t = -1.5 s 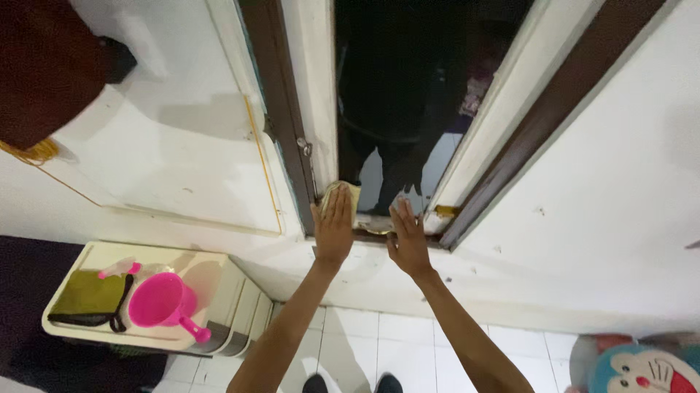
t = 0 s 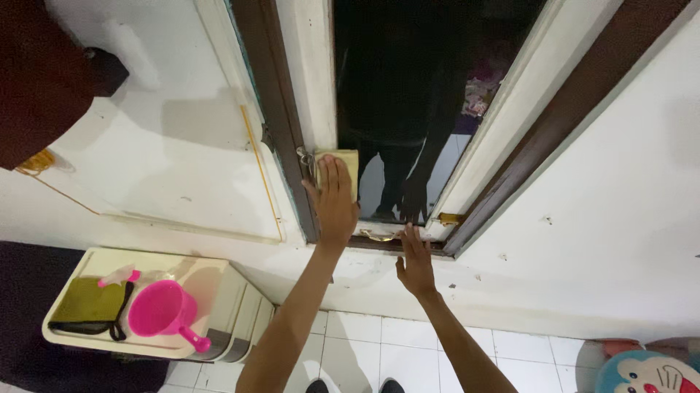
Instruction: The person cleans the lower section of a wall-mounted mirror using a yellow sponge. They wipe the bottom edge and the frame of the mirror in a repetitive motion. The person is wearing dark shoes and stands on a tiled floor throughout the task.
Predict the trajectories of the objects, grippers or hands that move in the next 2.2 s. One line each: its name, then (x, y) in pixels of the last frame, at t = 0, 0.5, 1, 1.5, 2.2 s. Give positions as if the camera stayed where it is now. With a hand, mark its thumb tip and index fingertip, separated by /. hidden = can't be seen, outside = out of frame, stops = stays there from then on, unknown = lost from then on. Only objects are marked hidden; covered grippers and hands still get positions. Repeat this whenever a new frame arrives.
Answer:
yellow sponge: (337, 175) (340, 214) (342, 244) (335, 172) (351, 240)
left hand: (349, 196)/(339, 160) (348, 236)/(342, 202) (344, 265)/(344, 237) (347, 197)/(339, 155) (350, 262)/(352, 236)

